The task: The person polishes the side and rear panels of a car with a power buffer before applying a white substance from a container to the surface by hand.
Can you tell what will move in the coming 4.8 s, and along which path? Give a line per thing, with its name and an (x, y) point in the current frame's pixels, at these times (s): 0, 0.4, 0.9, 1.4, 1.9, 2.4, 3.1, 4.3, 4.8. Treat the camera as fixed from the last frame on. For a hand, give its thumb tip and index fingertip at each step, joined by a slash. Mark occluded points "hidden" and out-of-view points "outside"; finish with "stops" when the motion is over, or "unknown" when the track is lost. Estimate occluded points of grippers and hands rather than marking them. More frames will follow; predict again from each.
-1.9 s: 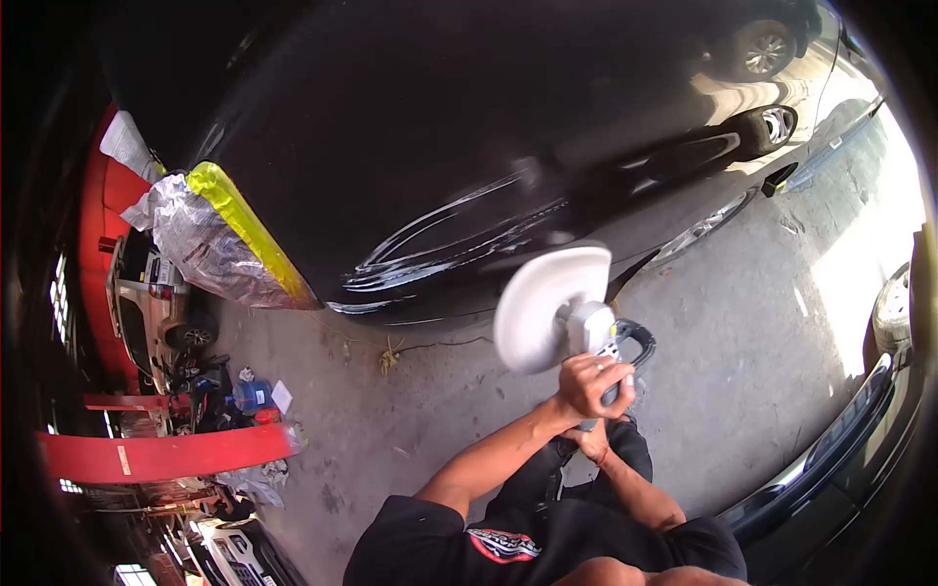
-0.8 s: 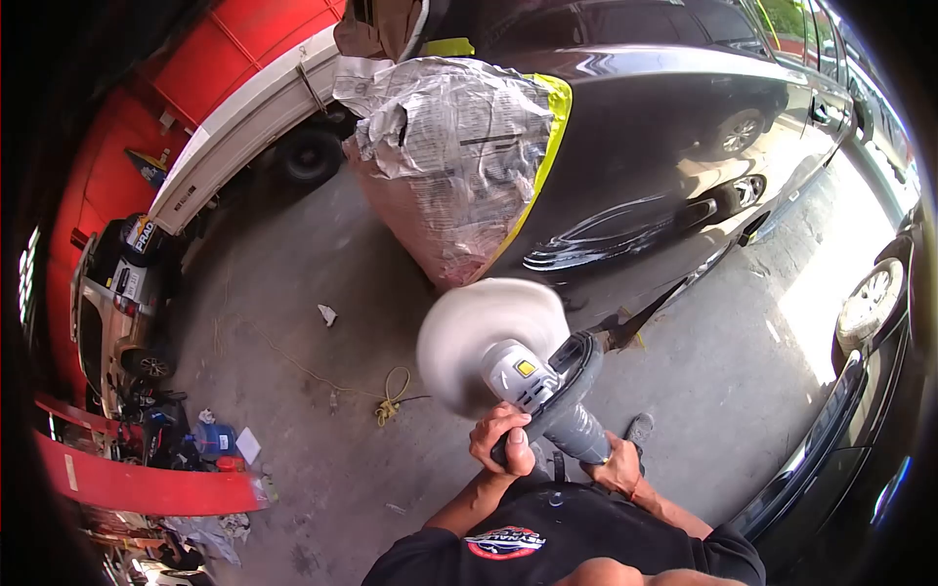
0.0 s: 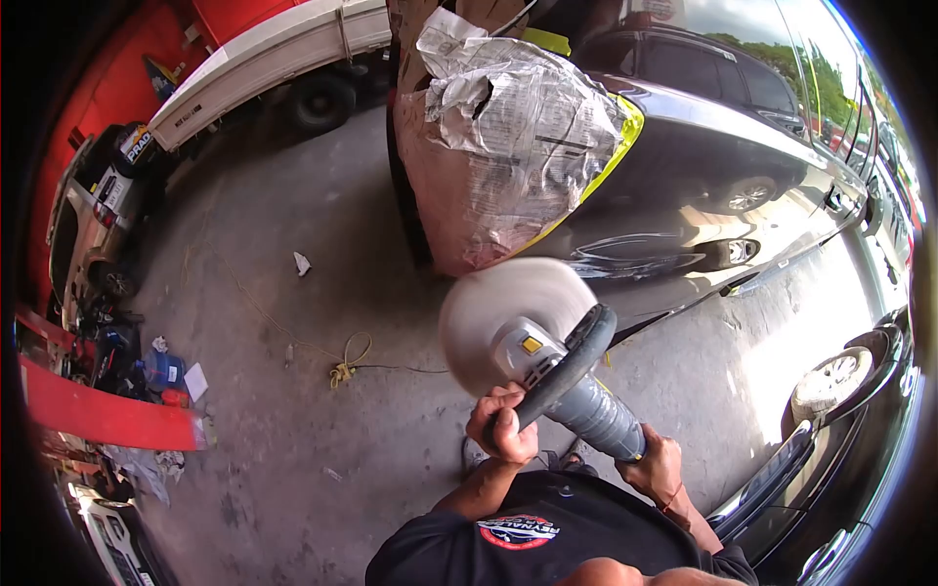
power buffer with white pad: (536, 359) (491, 373) (610, 329) (610, 326) (681, 310) (550, 364) (652, 337) (655, 331) (572, 351)
left hand: (505, 411)/(515, 400) (438, 413)/(455, 408) (649, 379)/(654, 368) (676, 373)/(680, 364) (723, 344)/(724, 342) (609, 400)/(607, 393) (694, 366)/(695, 363) (692, 366)/(693, 363) (625, 397)/(629, 384)
right hand: (620, 456)/(633, 434) (608, 450)/(615, 424) (610, 441)/(612, 423) (566, 437)/(566, 426) (619, 415)/(618, 408) (551, 465)/(549, 448) (594, 433)/(596, 428) (598, 423)/(601, 415) (575, 440)/(576, 421)

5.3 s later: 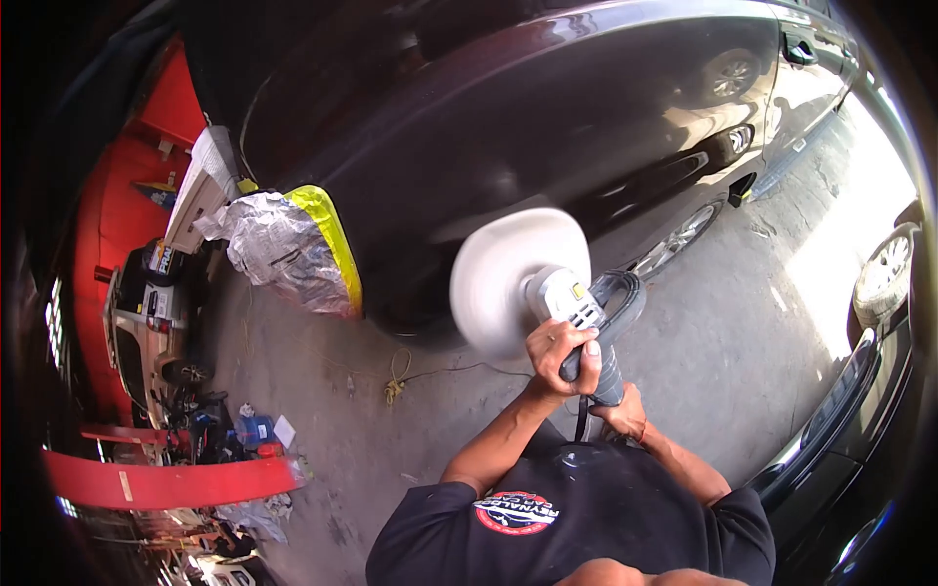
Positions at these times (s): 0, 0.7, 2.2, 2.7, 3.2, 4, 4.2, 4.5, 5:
power buffer with white pad: (561, 303) (458, 352) (634, 253) (613, 274) (525, 328) (649, 259) (594, 288) (590, 290) (660, 249)
left hand: (588, 345)/(589, 335) (440, 405)/(441, 392) (694, 279)/(691, 269) (655, 302)/(656, 291) (550, 359)/(547, 348) (680, 278)/(682, 270) (629, 313)/(629, 302) (624, 314)/(625, 302) (692, 274)/(694, 267)
right hand: (590, 413)/(595, 395) (566, 417)/(569, 392) (651, 384)/(650, 368) (642, 390)/(641, 375) (602, 416)/(597, 391) (652, 388)/(654, 377) (631, 409)/(630, 393) (628, 413)/(624, 398) (629, 378)/(634, 372)

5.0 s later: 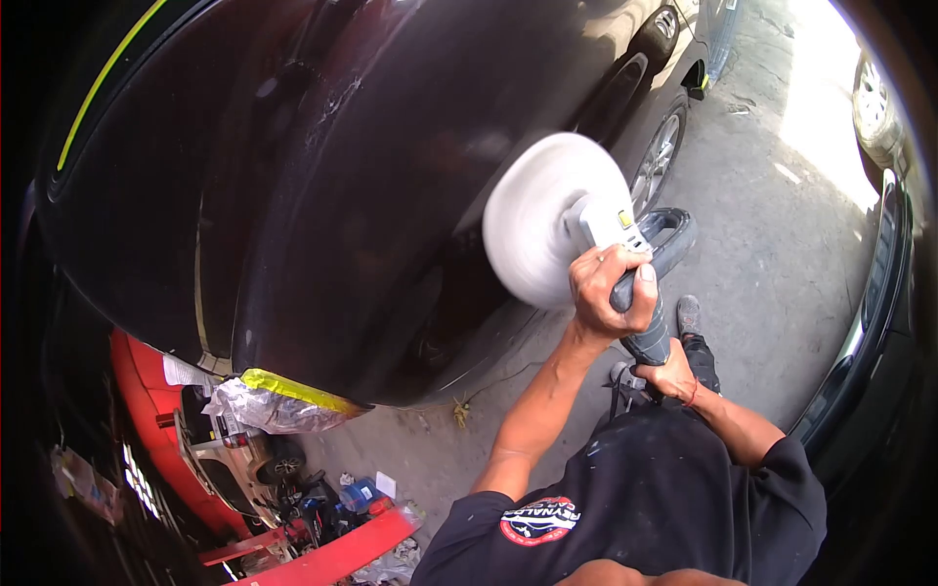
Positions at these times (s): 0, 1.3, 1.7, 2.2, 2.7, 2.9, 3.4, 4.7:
power buffer with white pad: (607, 234) (627, 193) (492, 389) (440, 433) (598, 206) (635, 158) (484, 392) (521, 344)
left hand: (638, 274)/(639, 264) (674, 232)/(673, 223) (509, 442)/(502, 432) (452, 474)/(445, 468) (653, 257)/(649, 253) (694, 184)/(688, 187) (523, 428)/(515, 420) (560, 385)/(552, 385)
right hand: (633, 372)/(639, 362) (642, 329)/(642, 316) (581, 413)/(572, 391) (549, 437)/(537, 413) (622, 348)/(623, 334) (634, 318)/(635, 311) (587, 428)/(582, 407) (609, 399)/(603, 377)

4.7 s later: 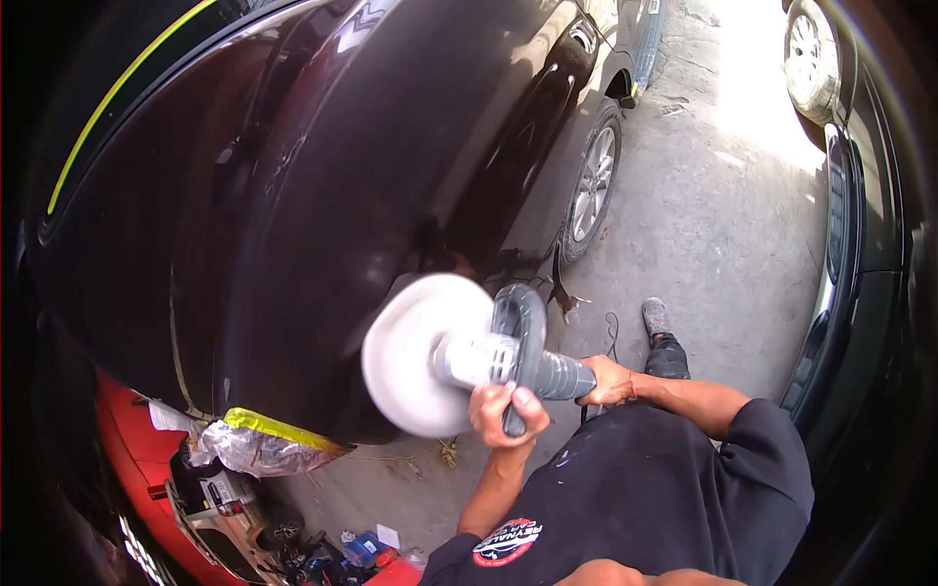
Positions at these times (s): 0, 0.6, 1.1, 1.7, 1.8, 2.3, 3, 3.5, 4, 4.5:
power buffer with white pad: (481, 360) (528, 304) (554, 238) (497, 378) (511, 356) (489, 396) (570, 195) (500, 326) (440, 420) (420, 454)
left hand: (517, 387)/(511, 388) (569, 324)/(564, 322) (590, 263)/(586, 260) (534, 395)/(526, 394) (546, 375)/(539, 375) (531, 406)/(525, 406) (610, 214)/(603, 202) (539, 374)/(521, 332) (463, 464)/(424, 456) (439, 493)/(401, 492)
right hand: (579, 403)/(570, 383) (596, 391)/(593, 377) (588, 340)/(588, 330) (568, 418)/(556, 400) (572, 410)/(564, 392) (573, 431)/(562, 416) (607, 317)/(606, 305) (577, 376)/(569, 358) (555, 399)/(551, 380) (537, 421)/(527, 402)

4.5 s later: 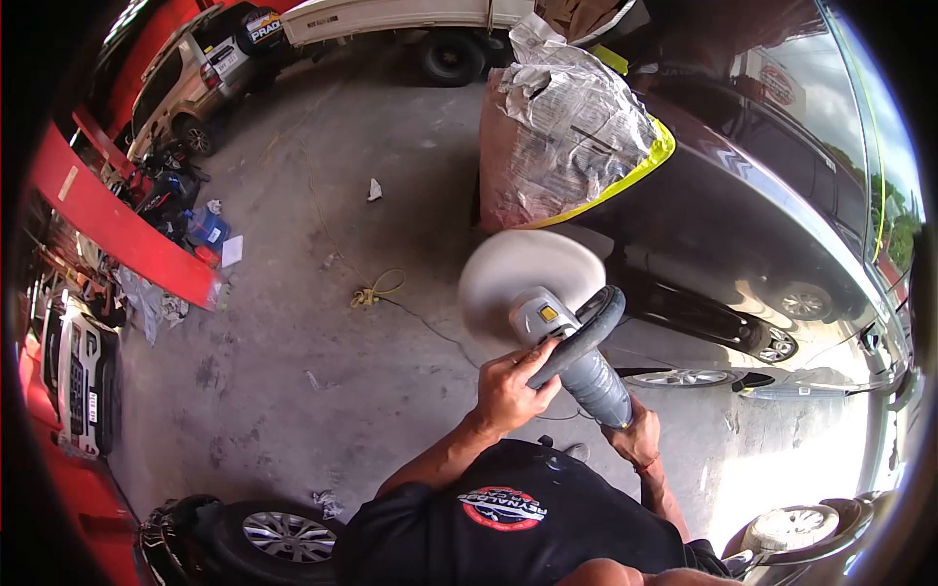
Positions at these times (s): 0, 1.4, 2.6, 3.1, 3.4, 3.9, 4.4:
power buffer with white pad: (547, 324) (703, 364) (592, 343) (765, 378) (798, 386) (703, 367) (640, 363)
left hand: (554, 372)/(558, 334) (724, 416)/(744, 396) (628, 389)/(649, 363) (780, 420)/(789, 407) (809, 419)/(811, 406) (739, 411)/(746, 407) (692, 410)/(700, 402)
right hand: (607, 421)/(616, 404) (642, 443)/(647, 430) (593, 432)/(599, 410) (700, 434)/(698, 434) (739, 418)/(737, 418) (630, 433)/(634, 420) (597, 449)/(599, 427)

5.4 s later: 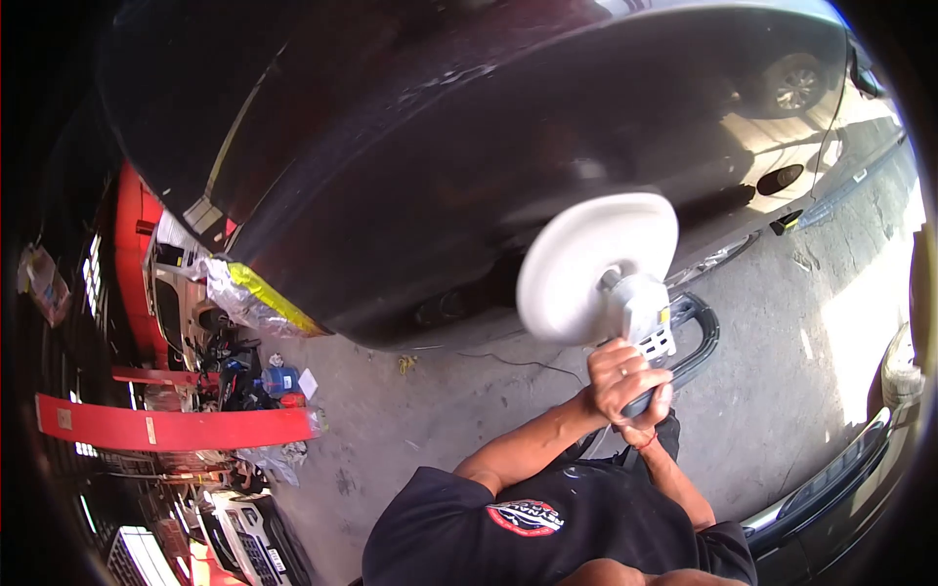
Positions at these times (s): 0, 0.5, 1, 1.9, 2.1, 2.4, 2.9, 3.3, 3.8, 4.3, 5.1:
power buffer with white pad: (636, 308) (451, 368) (419, 374) (563, 340) (615, 328) (639, 317) (483, 375) (394, 396) (380, 395) (489, 370) (606, 332)
left hand: (661, 382)/(664, 373) (437, 439)/(429, 432) (392, 439)/(390, 431) (579, 418)/(572, 412) (647, 404)/(643, 397) (664, 396)/(662, 388) (457, 439)/(451, 433) (360, 446)/(356, 436) (347, 455)/(341, 441) (471, 445)/(460, 433) (612, 403)/(616, 399)
right hand: (619, 403)/(617, 383) (528, 427)/(532, 403) (527, 418)/(528, 385) (629, 399)/(627, 386) (658, 400)/(648, 389) (698, 375)/(688, 371) (557, 428)/(559, 407) (486, 435)/(492, 403) (492, 437)/(496, 405) (557, 439)/(568, 408) (567, 430)/(575, 417)

